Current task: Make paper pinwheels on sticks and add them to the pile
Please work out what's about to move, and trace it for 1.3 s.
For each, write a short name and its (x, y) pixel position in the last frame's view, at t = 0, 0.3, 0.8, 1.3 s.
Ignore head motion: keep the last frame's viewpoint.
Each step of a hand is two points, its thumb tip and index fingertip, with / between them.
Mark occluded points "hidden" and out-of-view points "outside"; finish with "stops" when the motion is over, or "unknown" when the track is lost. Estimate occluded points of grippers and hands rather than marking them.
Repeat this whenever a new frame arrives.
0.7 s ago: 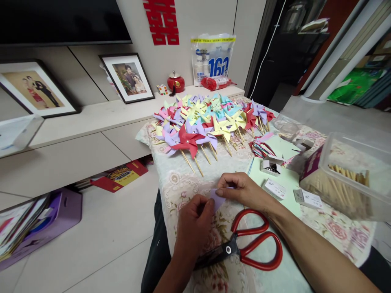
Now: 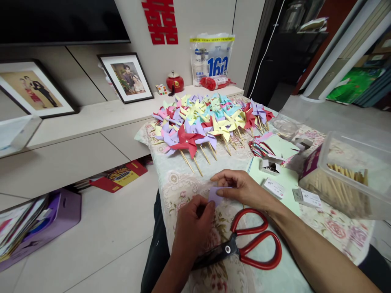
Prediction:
purple paper square: (215, 196) (213, 192) (209, 190) (201, 197)
left hand: (214, 201)/(212, 214) (208, 200)/(203, 194) (205, 191)/(203, 184) (200, 198)/(188, 183)
right hand: (215, 194)/(210, 183) (216, 186)/(212, 176) (215, 192)/(210, 196) (220, 189)/(214, 186)

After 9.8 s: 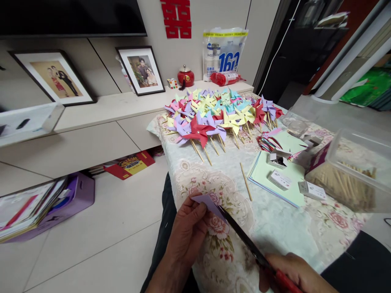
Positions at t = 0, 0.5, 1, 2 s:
purple paper square: (208, 203) (218, 208) (229, 214) (211, 212)
red-handled scissors: hidden (273, 217) (259, 202) (281, 244)
left hand: (208, 203)/(202, 192) (218, 217)/(217, 213) (225, 245)/(228, 234) (204, 203)/(199, 194)

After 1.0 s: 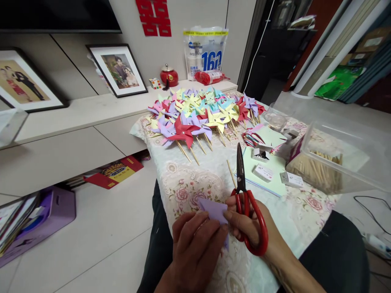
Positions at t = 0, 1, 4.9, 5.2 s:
purple paper square: (216, 212) (197, 213) (201, 215) (195, 211)
red-handled scissors: (243, 197) (263, 234) hidden hidden
left hand: (214, 243)/(214, 232) (189, 204)/(185, 196) (194, 208)/(185, 202) (184, 204)/(179, 199)
right hand: (222, 211)/(227, 205) (275, 249)/(244, 254) unknown

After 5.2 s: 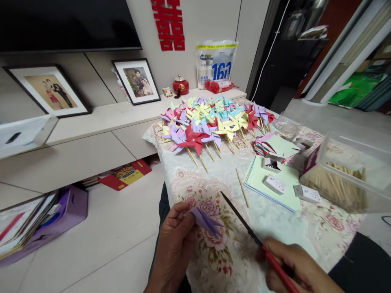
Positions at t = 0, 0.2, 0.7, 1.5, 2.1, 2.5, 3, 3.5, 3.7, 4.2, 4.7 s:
purple paper square: (205, 220) (198, 207) (233, 147) (240, 159) (242, 154) (244, 151) (242, 152) (242, 151) (242, 151) (238, 153) (235, 159)
red-handled scissors: hidden (231, 219) (209, 203) stops
left hand: (194, 212)/(188, 206) (191, 200)/(184, 195) (230, 142)/(221, 143) (238, 151)/(231, 152) (229, 144)/(233, 152) (241, 150)/(239, 151) (240, 152)/(239, 150) (235, 149)/(238, 149) (236, 148)/(239, 149) (238, 151)/(237, 149) (241, 155)/(235, 150)

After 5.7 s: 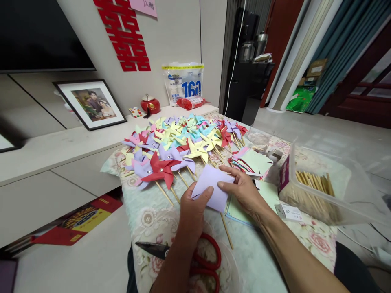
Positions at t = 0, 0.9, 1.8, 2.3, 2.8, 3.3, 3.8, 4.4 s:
purple paper square: (213, 187) (218, 194) (201, 183) (201, 181) (201, 180) (204, 179) stops
left hand: (215, 186)/(209, 180) (222, 194)/(221, 185) (204, 182)/(201, 178) (206, 182)/(202, 177) (205, 183)/(202, 179) (206, 184)/(206, 182) (208, 185)/(207, 181) (210, 187)/(210, 185)
right hand: (216, 184)/(218, 167) (220, 183)/(221, 158) (210, 194)/(205, 197) (209, 196)/(205, 201) (210, 195)/(209, 200) (212, 192)/(215, 196) stops

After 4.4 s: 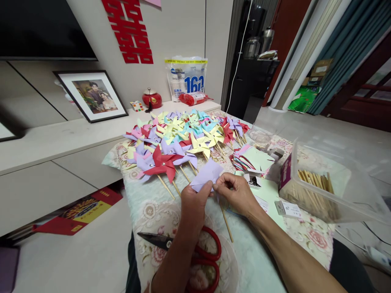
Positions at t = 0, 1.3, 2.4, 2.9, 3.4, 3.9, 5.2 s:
purple paper square: (208, 175) (219, 192) (216, 183) (207, 180) (204, 180) (208, 181) (212, 180)
left hand: (212, 181)/(211, 180) (221, 193)/(218, 196) (219, 185)/(217, 177) (208, 179)/(206, 177) (210, 180)/(207, 176) (213, 183)/(211, 179) (216, 187)/(216, 182)
right hand: (214, 186)/(217, 191) (221, 194)/(216, 167) (217, 183)/(217, 167) (221, 180)/(220, 167) (219, 189)/(214, 190) (217, 189)/(221, 195) (219, 188)/(222, 194)

